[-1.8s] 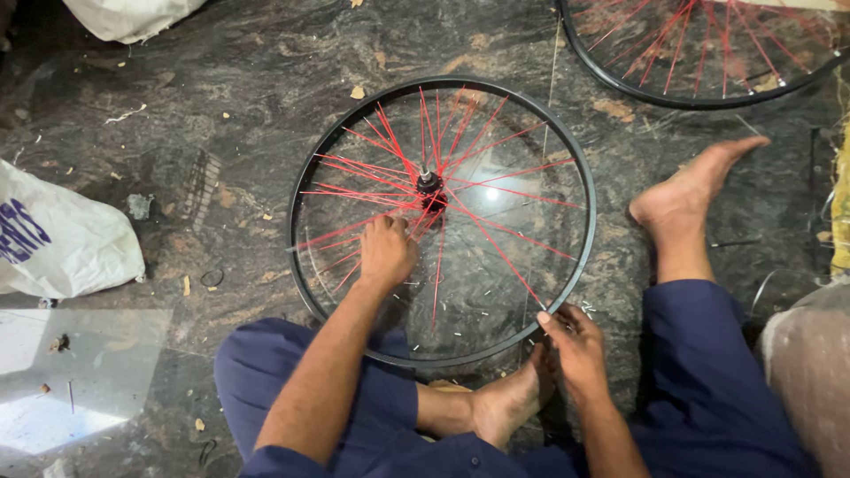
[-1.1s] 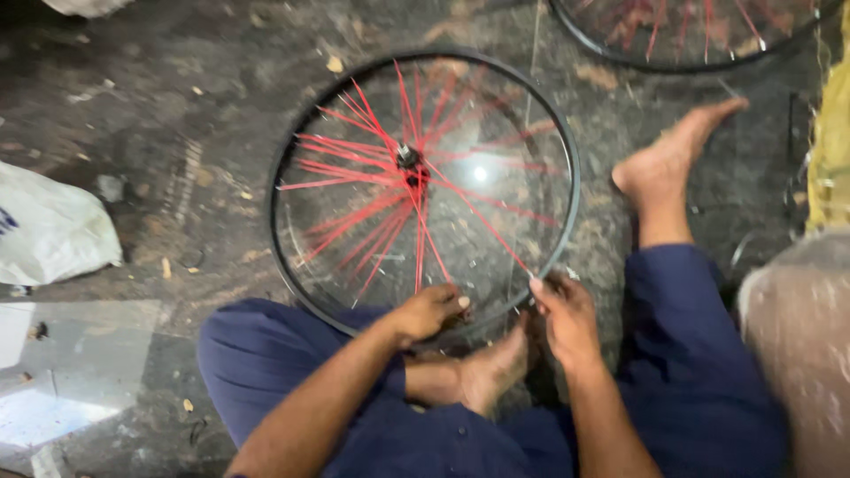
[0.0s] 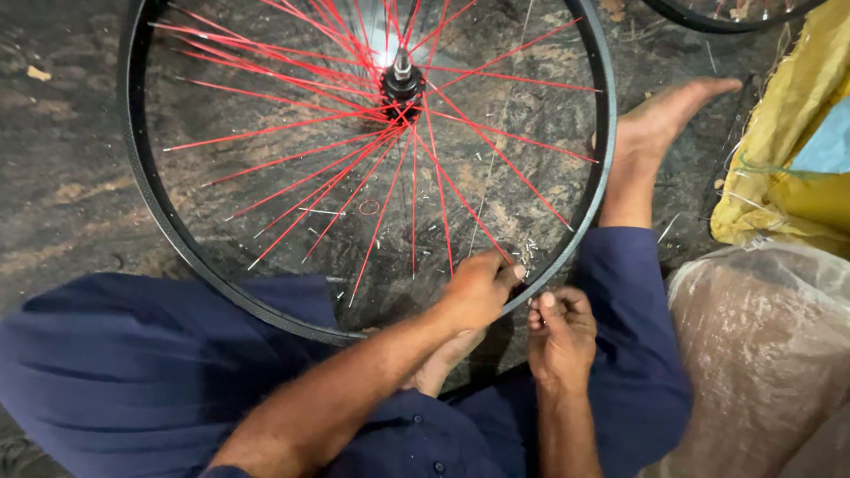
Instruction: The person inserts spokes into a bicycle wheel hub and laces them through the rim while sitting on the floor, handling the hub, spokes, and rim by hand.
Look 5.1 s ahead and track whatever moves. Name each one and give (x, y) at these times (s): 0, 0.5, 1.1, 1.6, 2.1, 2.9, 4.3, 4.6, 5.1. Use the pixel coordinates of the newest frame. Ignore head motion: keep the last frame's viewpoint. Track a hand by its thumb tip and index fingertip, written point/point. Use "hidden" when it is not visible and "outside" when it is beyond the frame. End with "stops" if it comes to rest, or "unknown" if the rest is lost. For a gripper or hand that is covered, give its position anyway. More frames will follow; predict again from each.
left hand: (521, 270)/(514, 270) (521, 267)/(514, 269) (520, 267)/(513, 269) (516, 264)/(507, 266) (523, 277)/(514, 278) (515, 272)/(526, 257) (515, 279)/(527, 255) (509, 269)/(522, 257) (503, 265)/(510, 259)
right hand: (547, 298)/(554, 293) (535, 296)/(539, 284) (531, 296)/(534, 284) (522, 291)/(527, 278) (526, 289)/(536, 279) (519, 287)/(531, 278) (510, 294)/(521, 277) (526, 303)/(521, 285) (525, 292)/(522, 274)

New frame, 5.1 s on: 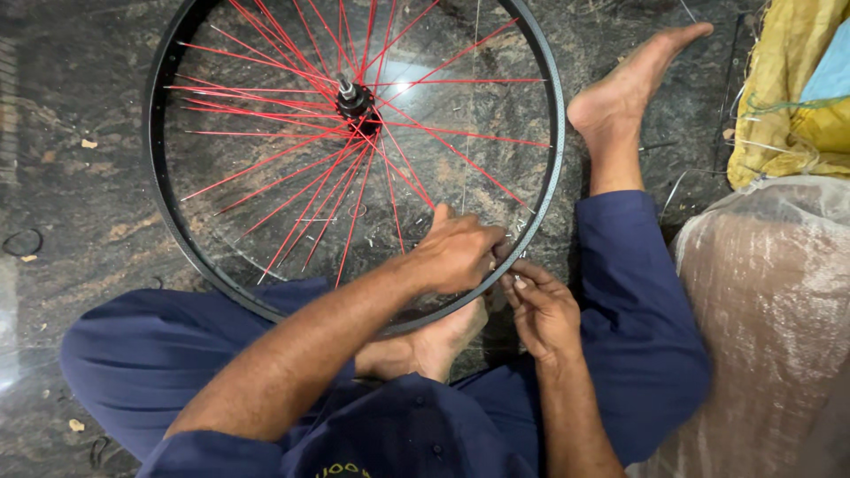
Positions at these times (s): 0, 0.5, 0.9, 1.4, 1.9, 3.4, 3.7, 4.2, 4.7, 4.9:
black bicycle wheel with red spokes: (356, 127) (364, 132) (367, 133) (362, 135) (358, 131) (339, 133) (339, 136) (338, 137) (330, 132) (335, 126)
left hand: (486, 258)/(493, 251) (503, 262)/(508, 250) (498, 265)/(511, 243) (493, 267)/(510, 241) (493, 261)/(509, 244) (480, 258)/(481, 257) (481, 262)/(479, 262) (480, 261)/(479, 263) (468, 262)/(471, 255) (463, 251)/(468, 232)
right hand: (519, 282)/(514, 265) (522, 269)/(523, 262) (529, 262)/(527, 258) (525, 264)/(523, 259) (525, 262)/(523, 257) (511, 296)/(510, 287) (505, 292)/(510, 281) (498, 292)/(501, 277) (492, 285)/(494, 266) (497, 280)/(500, 266)

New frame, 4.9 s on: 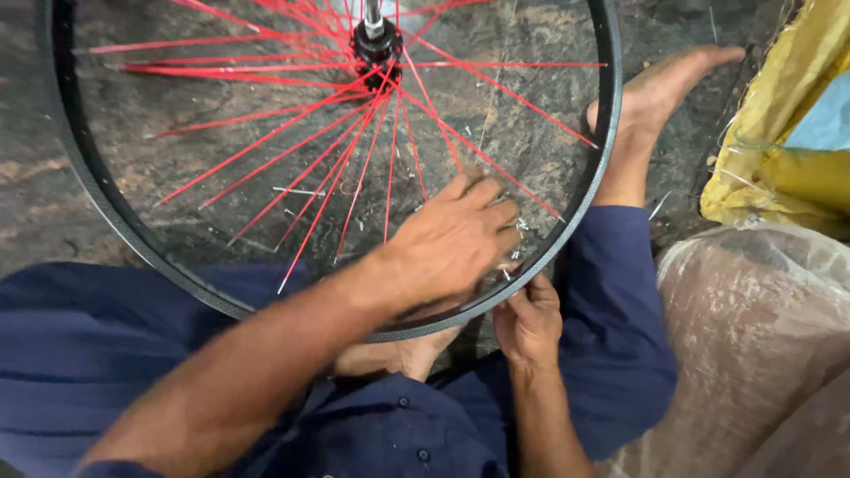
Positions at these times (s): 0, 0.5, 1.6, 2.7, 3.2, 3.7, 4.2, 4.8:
black bicycle wheel with red spokes: (351, 72) (349, 86) (365, 118) (391, 128) (392, 105) (386, 106) (394, 100) (382, 116)
left hand: (497, 258)/(504, 235) (509, 279)/(520, 266) (506, 281)/(517, 258) (408, 118)/(407, 74) outside outside outside outside
right hand: (509, 284)/(512, 268) (517, 286)/(528, 275) (482, 274)/(493, 262) (500, 258)/(505, 242) (510, 131)/(517, 117) (522, 95)/(529, 84) (533, 88)/(539, 78) (537, 77)/(546, 70)

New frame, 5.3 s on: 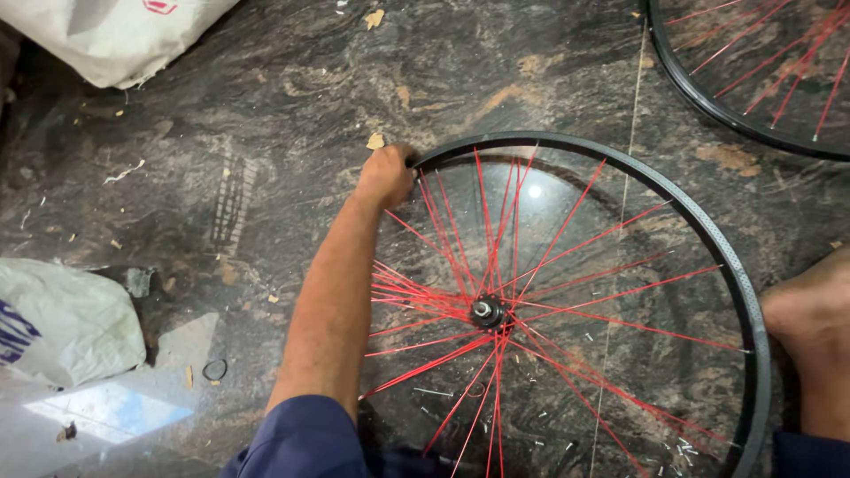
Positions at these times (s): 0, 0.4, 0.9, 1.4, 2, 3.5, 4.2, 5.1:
left hand: (415, 172)/(415, 161) (416, 172)/(410, 156) (417, 184)/(409, 166) (417, 174)/(416, 167) (420, 170)/(416, 165) (423, 147)/(424, 161) (419, 175)/(416, 155) (474, 149)/(482, 128)
right hand: (764, 270)/(786, 258) (779, 266)/(802, 255) (783, 260)/(807, 251) (788, 260)/(815, 251) (789, 259)/(818, 252) (797, 262)/(829, 260) (809, 263)/(845, 262) outside

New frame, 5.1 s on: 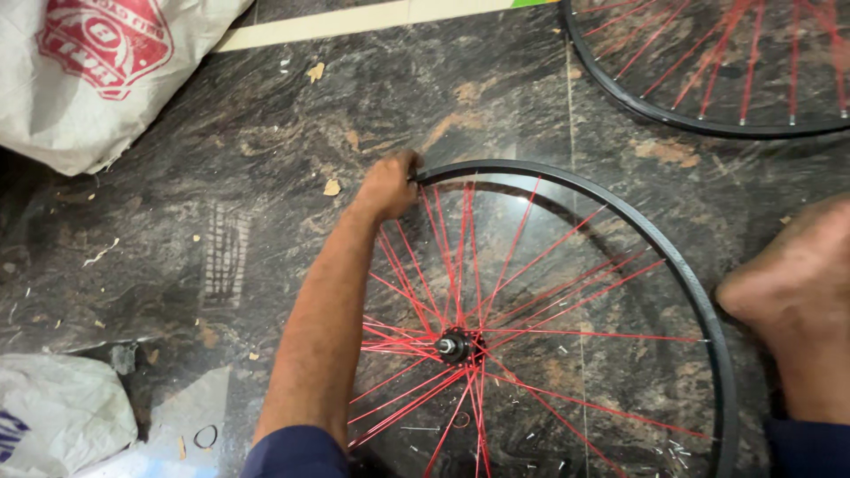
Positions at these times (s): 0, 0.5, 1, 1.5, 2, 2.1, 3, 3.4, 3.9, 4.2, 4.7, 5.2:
black bicycle wheel with red spokes: (497, 352) (489, 359) (488, 361) (496, 363) (506, 360) (500, 360) (460, 350) (480, 384) (473, 387) (470, 393) (471, 410) (443, 442)
left hand: (413, 183)/(417, 162) (454, 171)/(465, 166) (525, 170)/(530, 173) (585, 207)/(601, 205) (654, 242)/(670, 245) (667, 261)/(664, 264) outside outside outside outside outside outside
right hand: (781, 211)/(826, 205) (802, 208)/outside outside/(849, 204) outside outside outside outside/(664, 477) outside outside outside outside outside

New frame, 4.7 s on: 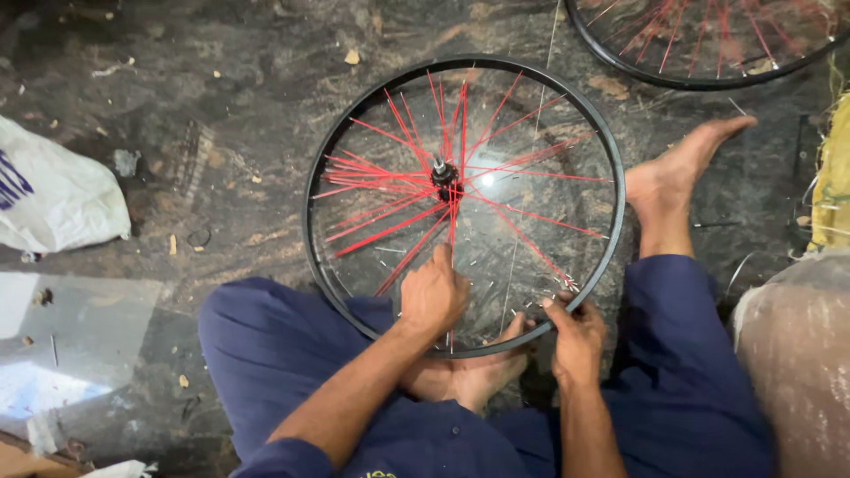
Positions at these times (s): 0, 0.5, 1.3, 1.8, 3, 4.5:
black bicycle wheel with red spokes: (460, 202) (446, 202) (438, 192) (443, 189) (431, 178) (426, 187)
left hand: (457, 274)/(443, 256) (421, 266)/(412, 278) (442, 251)/(439, 252) (397, 178)/(408, 175) (496, 277)/(492, 277) (521, 291)/(521, 297)
right hand: (549, 301)/(560, 293) (563, 290)/(577, 287) (473, 295)/(472, 309) (538, 321)/(529, 322) (509, 337)/(506, 328) (553, 326)/(555, 316)

